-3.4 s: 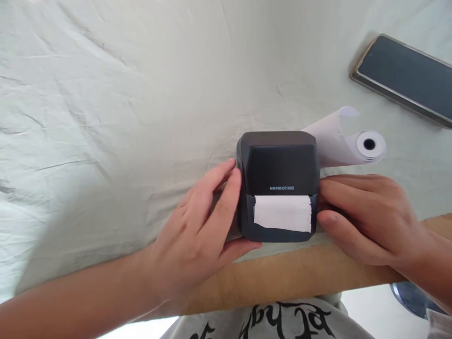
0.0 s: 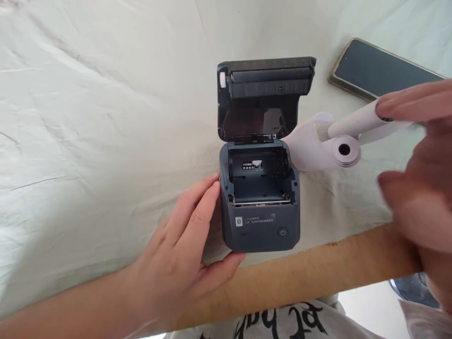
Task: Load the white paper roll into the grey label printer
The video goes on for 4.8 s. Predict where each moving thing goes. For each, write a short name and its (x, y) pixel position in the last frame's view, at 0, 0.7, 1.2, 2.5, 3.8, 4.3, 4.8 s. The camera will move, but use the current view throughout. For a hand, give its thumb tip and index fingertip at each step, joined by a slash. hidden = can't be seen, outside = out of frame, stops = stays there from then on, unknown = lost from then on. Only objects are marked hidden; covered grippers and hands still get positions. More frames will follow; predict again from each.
white paper roll with narrow core: (323, 148) (326, 157) (322, 165) (333, 149) (257, 190) (263, 205) (269, 220)
left hand: (233, 240)/(225, 174) (235, 238)/(231, 172) (233, 239)/(231, 174) (237, 239)/(232, 180) (231, 243)/(252, 211) unknown
right hand: (355, 158)/(359, 121) (304, 166)/(312, 161) (290, 180)/(305, 163) (303, 166)/(313, 121) (262, 216)/(272, 228) (282, 168)/(301, 99) (264, 188)/(255, 155)

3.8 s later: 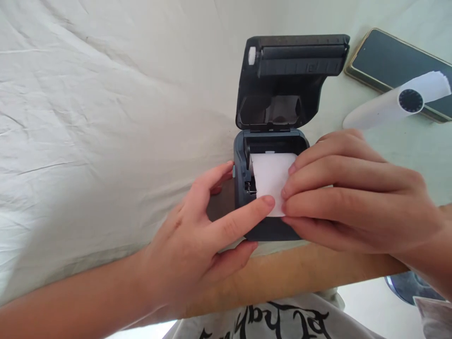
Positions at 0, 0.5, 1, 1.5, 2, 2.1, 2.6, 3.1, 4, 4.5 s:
white paper roll with narrow core: (273, 177) (277, 193) (281, 209) (280, 210) (282, 211) (284, 211) (291, 220) (295, 221) (283, 207) (276, 206)
right hand: (279, 203)/(290, 213) (301, 154)/(325, 83) (280, 175)/(273, 141) (283, 180)/(264, 136) (285, 181)/(268, 141) (284, 181)/(267, 142) (286, 189)/(266, 129) (289, 195)/(267, 124) (302, 168)/(278, 136) (295, 179)/(279, 129)

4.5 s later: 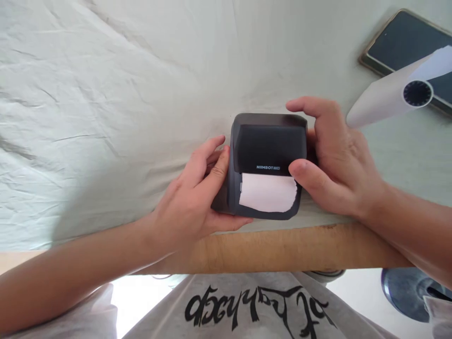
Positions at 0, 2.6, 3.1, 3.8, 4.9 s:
grey label printer: (267, 165) (264, 163) (263, 163) (262, 165) (266, 180)
white paper roll with narrow core: (268, 192) (330, 124) stops
white paper roll with wide core: (392, 98) (392, 98) (392, 85) (366, 88) (415, 76)
left hand: (249, 216)/(240, 147) (244, 215)/(239, 137) (241, 210)/(238, 132) (241, 210)/(238, 138) (233, 210)/(246, 188)

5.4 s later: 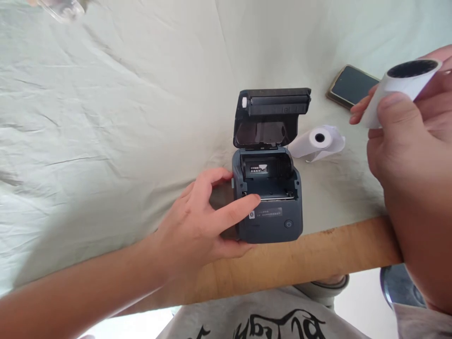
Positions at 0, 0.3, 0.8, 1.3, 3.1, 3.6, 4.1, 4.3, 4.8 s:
white paper roll with wide core: (397, 91) (397, 95) (278, 178) (282, 165) (269, 184) (271, 185) (275, 213) stops
left hand: (244, 223)/(253, 199) (246, 223)/(253, 200) (249, 226)/(248, 188) (248, 225)/(253, 187) (239, 228)/(266, 205) unknown
right hand: (372, 107)/(386, 83) (369, 103)/(400, 63) (280, 173)/(277, 177) (279, 163)/(281, 172) unknown

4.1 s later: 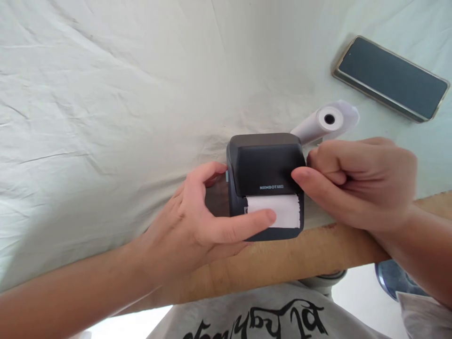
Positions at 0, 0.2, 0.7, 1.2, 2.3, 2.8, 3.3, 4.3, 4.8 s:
grey label printer: (266, 185) (265, 185) (264, 185) (265, 184) (268, 184) (266, 180) (266, 172) (262, 182) (264, 178)
left hand: (238, 229)/(260, 210) (242, 223)/(257, 189) (241, 223)/(257, 190) (243, 224)/(258, 186) (220, 214)/(182, 227) (216, 210)/(180, 228) (216, 209)/(173, 236) (257, 238)/(233, 161) (251, 233)/(239, 159)
right hand: (288, 167)/(357, 182) (280, 167)/(346, 180) (281, 171)/(344, 182) (273, 171)/(332, 181) (274, 171)/(336, 181) (280, 175)/(336, 188) (284, 174)/(334, 188) (284, 175)/(316, 184) (294, 194)/(300, 184)

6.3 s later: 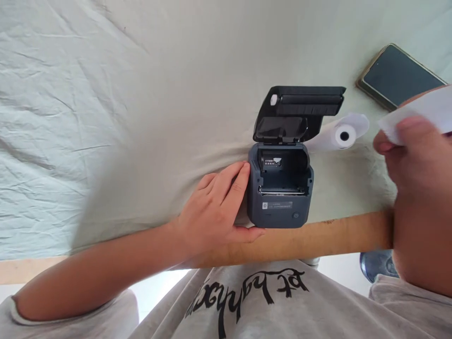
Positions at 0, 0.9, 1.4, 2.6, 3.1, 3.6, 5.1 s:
white paper roll with narrow core: (334, 136) (334, 136) (325, 157) (327, 161) (330, 160) hidden (284, 183)
white paper roll with wide core: (418, 115) (391, 117) stops
left hand: (262, 221)/(257, 161) (265, 219)/(256, 156) (265, 217)/(251, 164) (268, 219)/(261, 156) (266, 219)/(261, 154) (263, 219)/(259, 158) (257, 221)/(273, 201)
right hand: (360, 128)/(405, 120) (332, 151)/(361, 137) (316, 167)/(313, 156) (316, 167)/(309, 154) (315, 166)/(308, 153) unknown

